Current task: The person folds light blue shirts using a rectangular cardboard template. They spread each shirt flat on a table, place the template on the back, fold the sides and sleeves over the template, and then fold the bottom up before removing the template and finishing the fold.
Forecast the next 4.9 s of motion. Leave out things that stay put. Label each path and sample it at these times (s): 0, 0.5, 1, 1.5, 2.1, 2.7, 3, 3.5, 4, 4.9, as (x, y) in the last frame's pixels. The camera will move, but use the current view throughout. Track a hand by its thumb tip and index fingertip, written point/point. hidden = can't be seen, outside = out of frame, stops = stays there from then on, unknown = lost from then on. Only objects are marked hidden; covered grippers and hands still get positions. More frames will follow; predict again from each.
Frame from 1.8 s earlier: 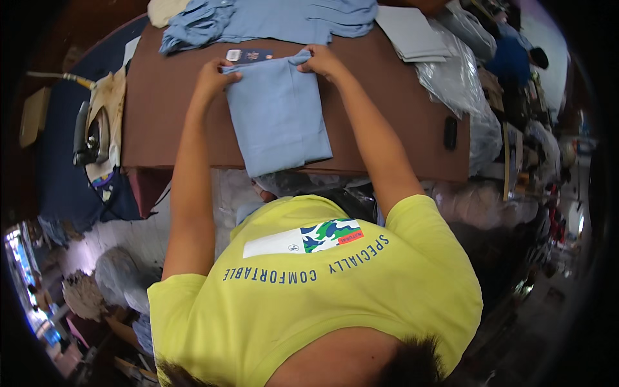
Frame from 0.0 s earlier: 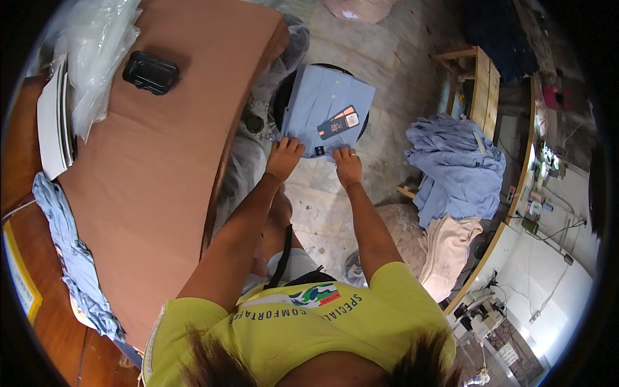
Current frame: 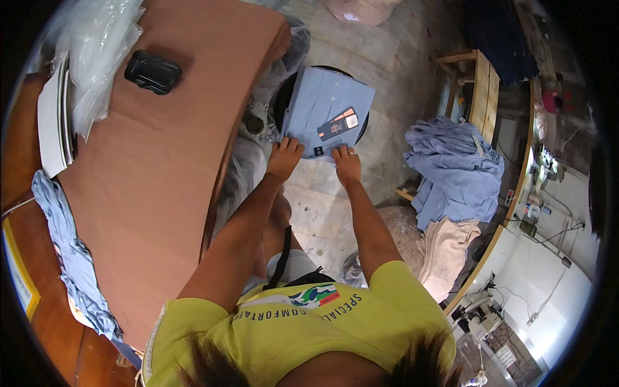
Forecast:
light blue shirt with tags: (329, 111) (324, 112) (306, 139) stops
light blue shirt with tags: (73, 256) (73, 256) (73, 256) (74, 251) (83, 300) (153, 329) (124, 299) (161, 204) (161, 209) (148, 316)
left hand: (295, 155)/(298, 148) (299, 155)/(300, 147) (317, 254)/(327, 238) (74, 244)/(74, 257) (103, 314)/(106, 311) (157, 345)/(159, 344) (164, 359)/(162, 356) (116, 294)/(107, 302) (118, 321)/(118, 336) (173, 380)/(168, 372)
right hand: (338, 159)/(336, 154) (307, 98)/(318, 80) (306, 95)/(317, 77) (277, 45)/(279, 30) (129, 240)/(131, 233) (143, 358)/(141, 353) (79, 169)/(77, 169) (167, 125)/(159, 104) (160, 144)/(163, 102) (75, 251)/(68, 195)

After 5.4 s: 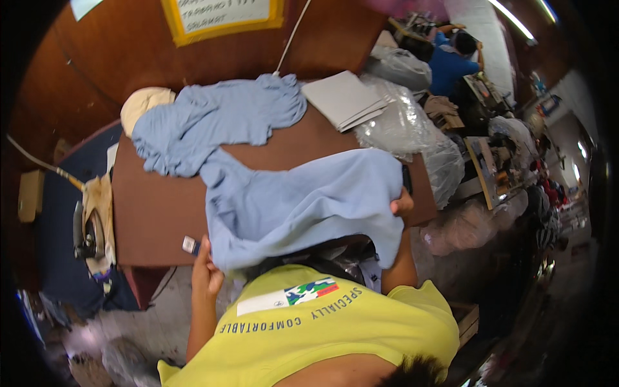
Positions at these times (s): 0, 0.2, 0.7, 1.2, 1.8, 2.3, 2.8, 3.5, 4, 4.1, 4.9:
light blue shirt with tags: (305, 205) (311, 204) (300, 198) (179, 29) (269, 202) (254, 206) (255, 207) (270, 192) (266, 197) stops
rectangular cardboard template: (342, 98) (342, 98) (342, 98) (342, 98) (342, 98) (342, 98) (342, 98) (339, 98) (327, 97) (331, 79) (216, 206)
left hand: (216, 242)/(219, 234) (247, 268)/(241, 257) (172, 225)/(184, 216) (49, 175)/(30, 175) (188, 268)/(175, 266) (174, 254)/(163, 245) (197, 164)/(187, 161) (193, 177)/(188, 167) (194, 210)/(183, 196) (188, 218)/(177, 205) (160, 200)/(153, 192)
right hand: (386, 213)/(369, 184) (360, 208)/(345, 187) (322, 183)/(315, 173) (370, 29)/(362, 18) (387, 190)/(388, 185) (342, 204)/(342, 199) (311, 190)/(309, 176) (333, 120)/(339, 109) (345, 100)/(344, 98) (345, 90)/(342, 85) (259, 217)/(266, 200)

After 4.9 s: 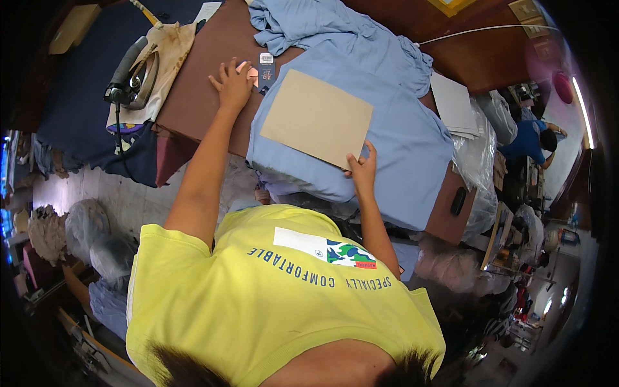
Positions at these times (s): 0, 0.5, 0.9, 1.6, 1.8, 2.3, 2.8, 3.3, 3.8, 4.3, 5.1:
light blue shirt with tags: (353, 140) (353, 140) (353, 140) (353, 140) (353, 140) (355, 134) (358, 133) (341, 151) (345, 158) (340, 158) (352, 150)
left hand: (252, 78)/(250, 64) (255, 134)/(243, 116) (272, 133)/(271, 116) (318, 128)/(314, 108) (322, 127)/(318, 106) (325, 126)/(322, 104) (324, 127)/(324, 104) (313, 129)/(309, 105) (308, 129)/(307, 104) (307, 122)/(307, 97) (286, 108)/(294, 90)
right hand: (349, 154)/(362, 144) (342, 160)/(352, 148) (335, 163)/(345, 148) (336, 163)/(345, 146) (338, 162)/(346, 145) (376, 61)/(377, 58) (367, 47)/(371, 40) (429, 144)/(428, 134) (440, 209)/(442, 202) (436, 174)/(438, 179) (389, 157)/(394, 151)

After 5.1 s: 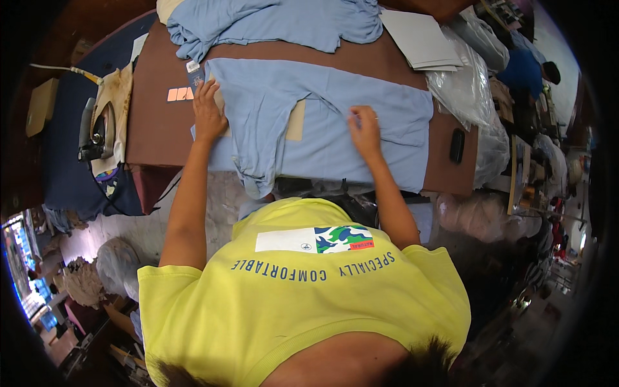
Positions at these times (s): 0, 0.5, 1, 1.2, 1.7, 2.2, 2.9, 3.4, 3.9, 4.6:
light blue shirt with tags: (314, 121) (310, 121) (299, 125) (304, 126) (317, 122) (320, 125) (325, 121) (320, 124) (312, 123) (317, 102)
left hand: (226, 106)/(225, 86) (216, 104)/(222, 102) (221, 103)/(231, 91) (219, 102)/(229, 86) (218, 93)/(229, 76) (218, 94)/(227, 80) (219, 90)/(225, 78) (178, 141)/(163, 132) (249, 182)/(243, 172) (216, 47)/(225, 49)
right hand: (354, 117)/(356, 108) (288, 159)/(299, 159) (291, 156)/(283, 152) (261, 195)/(256, 179) (357, 127)/(359, 126) (388, 104)/(403, 99) (419, 130)/(428, 127) (428, 185)/(428, 186) (409, 189)/(408, 187) (440, 121)/(435, 119)

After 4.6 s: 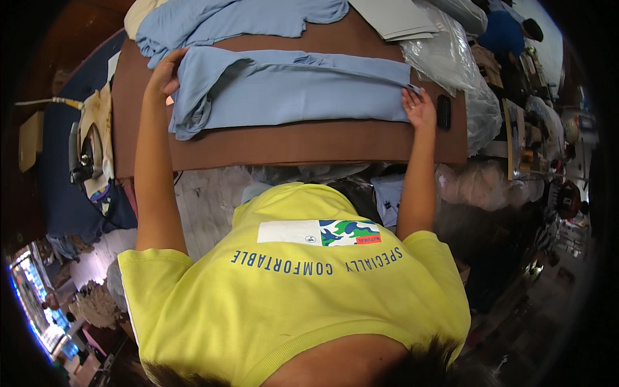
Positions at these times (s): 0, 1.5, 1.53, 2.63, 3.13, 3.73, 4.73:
left hand: (182, 54)/(191, 54) (174, 103)/(180, 107) (172, 107)/(178, 113) (226, 80)/(219, 70) (224, 78)/(215, 70) (219, 75)/(213, 75) (310, 95)/(303, 72)
right hand: (421, 90)/(416, 88) (266, 102)/(269, 108) (246, 114)/(253, 121) (294, 113)/(291, 92) (324, 82)/(328, 71) (321, 72)/(319, 63) (395, 103)/(407, 96)

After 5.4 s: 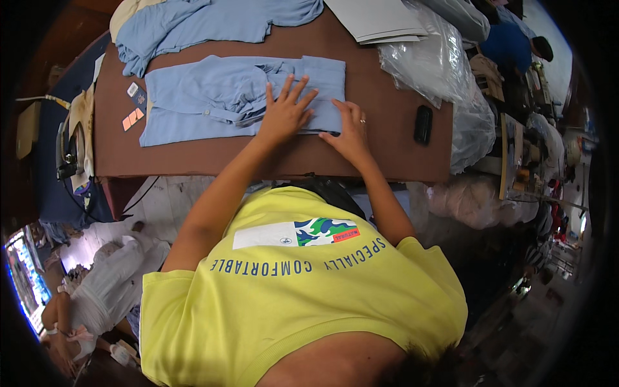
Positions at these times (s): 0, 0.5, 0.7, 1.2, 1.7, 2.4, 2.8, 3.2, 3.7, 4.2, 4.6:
light blue shirt with tags: (247, 99) (246, 99) (242, 98) (240, 98) (234, 96) (242, 97) (244, 94) (232, 93) (184, 103) (199, 98) (212, 120)
left hand: (311, 111)/(315, 91) (318, 124)/(319, 105) (344, 145)/(343, 111) (255, 98)/(252, 82) (171, 102)/(163, 95) (197, 91)/(184, 76) (338, 135)/(337, 109) (277, 98)/(292, 89) (141, 133)/(151, 117) (156, 127)/(161, 126) (159, 124)/(158, 121)
right hand: (324, 132)/(335, 101) (346, 123)/(341, 102) (333, 85)/(326, 69) (322, 94)/(314, 78) (290, 101)/(283, 101) (338, 90)/(325, 77) (355, 83)/(335, 70) (343, 63)/(336, 57) (164, 70)/(170, 65) (225, 77)/(239, 75) (257, 133)/(265, 133)

